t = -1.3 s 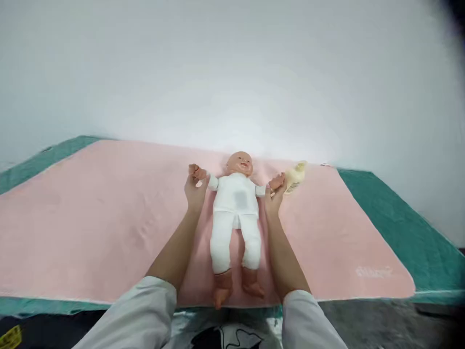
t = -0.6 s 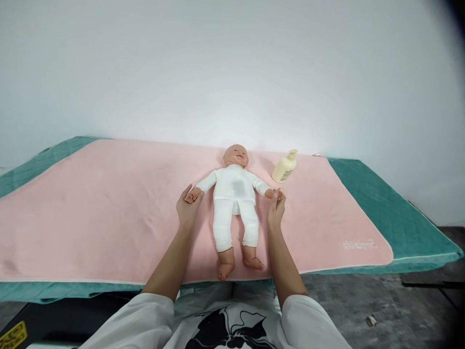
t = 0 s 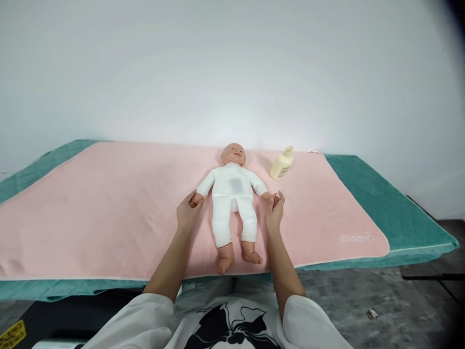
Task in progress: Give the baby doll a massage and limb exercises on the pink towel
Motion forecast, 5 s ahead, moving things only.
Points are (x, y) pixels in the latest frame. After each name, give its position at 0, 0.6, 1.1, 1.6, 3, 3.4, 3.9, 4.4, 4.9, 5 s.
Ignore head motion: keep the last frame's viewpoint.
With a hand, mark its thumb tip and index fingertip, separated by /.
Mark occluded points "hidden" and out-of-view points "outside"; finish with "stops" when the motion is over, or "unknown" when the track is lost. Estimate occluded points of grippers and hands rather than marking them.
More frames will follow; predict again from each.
left hand: (202, 201)/(199, 191) (196, 198)/(188, 188) (185, 194)/(179, 186) (183, 198)/(174, 187) (217, 271)/(223, 264) (208, 257)/(215, 250) (215, 201)/(219, 196) (218, 201)/(221, 197) (207, 241)/(205, 228) (211, 256)/(211, 244)
right hand: (273, 198)/(278, 191) (274, 198)/(280, 192) (282, 190)/(286, 187) (281, 192)/(286, 191) (280, 183)/(286, 182) (271, 182)/(279, 176) (246, 187)/(242, 180) (245, 188)/(242, 182) (282, 180)/(282, 183) (283, 180)/(282, 184)

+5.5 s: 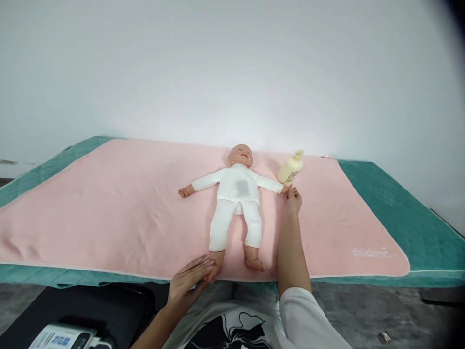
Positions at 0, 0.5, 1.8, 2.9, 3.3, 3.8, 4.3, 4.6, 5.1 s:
left hand: (208, 276)/(214, 268) (202, 259)/(210, 253) (216, 201)/(213, 191) (204, 269)/(209, 262) (195, 267)/(202, 260) (202, 248)/(207, 242) (215, 208)/(217, 198) (224, 199)/(226, 191) (223, 210)/(225, 201)
right hand: (291, 185)/(290, 189) (289, 184)/(294, 180) (259, 193)/(259, 186) unknown

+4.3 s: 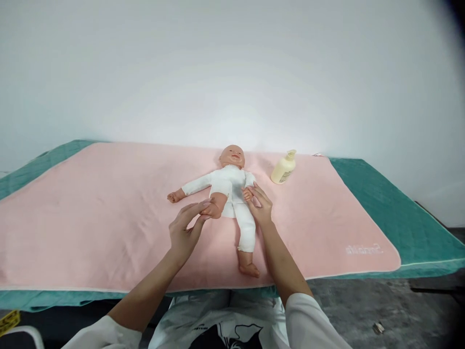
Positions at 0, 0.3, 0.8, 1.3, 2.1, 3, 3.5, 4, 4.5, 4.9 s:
left hand: (206, 214)/(207, 204) (215, 205)/(217, 196) (213, 217)/(216, 208) (215, 255)/(218, 245) (211, 291)/(213, 281) (205, 266)/(209, 262) (214, 223)/(216, 218) (218, 218)/(221, 213) (209, 265)/(215, 257) (208, 284)/(213, 275)
right hand: (248, 197)/(248, 189) (243, 199)/(241, 190) (255, 192)/(258, 183) (285, 185)/(284, 183) (284, 186)/(283, 190) (265, 191)/(272, 183) (245, 200)/(242, 193) (245, 200)/(241, 192) (272, 188)/(277, 180) (282, 186)/(286, 183)

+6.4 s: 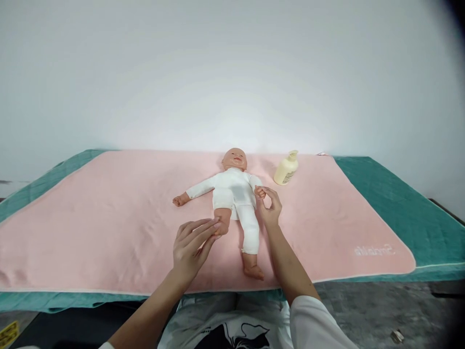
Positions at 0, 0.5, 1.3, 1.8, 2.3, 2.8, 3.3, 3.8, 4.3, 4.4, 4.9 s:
left hand: (213, 233)/(219, 226) (224, 214)/(228, 207) (202, 234)/(201, 217) (178, 265)/(188, 248) (180, 265)/(177, 247) (196, 261)/(184, 244) (215, 236)/(204, 222) (224, 211)/(215, 199) (223, 223)/(213, 208) (220, 227)/(210, 213) (205, 269)/(199, 255)
right hand: (261, 197)/(263, 189) (248, 203)/(244, 198) (269, 191)/(273, 185) (280, 188)/(286, 184) (283, 188)/(288, 184) (270, 193)/(276, 186) (256, 200)/(255, 192) (250, 203)/(246, 196) (261, 195)/(262, 187) (266, 192)/(271, 184) (286, 188)/(288, 188)

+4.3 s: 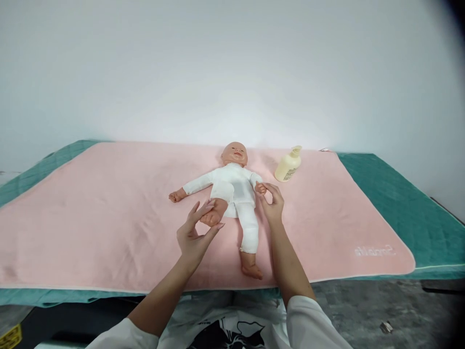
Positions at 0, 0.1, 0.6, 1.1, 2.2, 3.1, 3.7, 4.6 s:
left hand: (220, 222)/(209, 207) (217, 227)/(206, 213) (201, 269)/(195, 256) (201, 280)/(199, 272) (204, 243)/(200, 235) (223, 221)/(220, 213) (206, 264)/(207, 259) unknown
right hand: (260, 193)/(262, 185) (267, 189)/(271, 181) (287, 185)/(289, 185) (285, 186)/(287, 187) (264, 194)/(268, 185) (255, 198)/(253, 189) (286, 186)/(291, 183) (279, 210)/(292, 202)

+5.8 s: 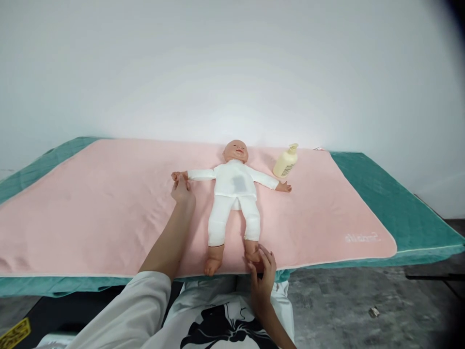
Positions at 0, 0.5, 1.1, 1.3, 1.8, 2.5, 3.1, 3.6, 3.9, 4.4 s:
left hand: (181, 176)/(181, 176) (184, 176)/(181, 183) (212, 179)/(205, 171) (221, 185)/(217, 175) (229, 189)/(233, 182) (209, 178)/(203, 169) (182, 172)/(183, 177) (181, 173)/(182, 177) (186, 171)/(181, 169) (216, 182)/(210, 173)
right hand: (252, 264)/(258, 250) (258, 260)/(265, 249) (274, 237)/(288, 227) (271, 226)/(282, 214) (259, 202)/(268, 190) (270, 222)/(283, 209) (266, 259)/(268, 247) (263, 260)/(265, 249) (275, 249)/(287, 239) (272, 221)/(290, 213)

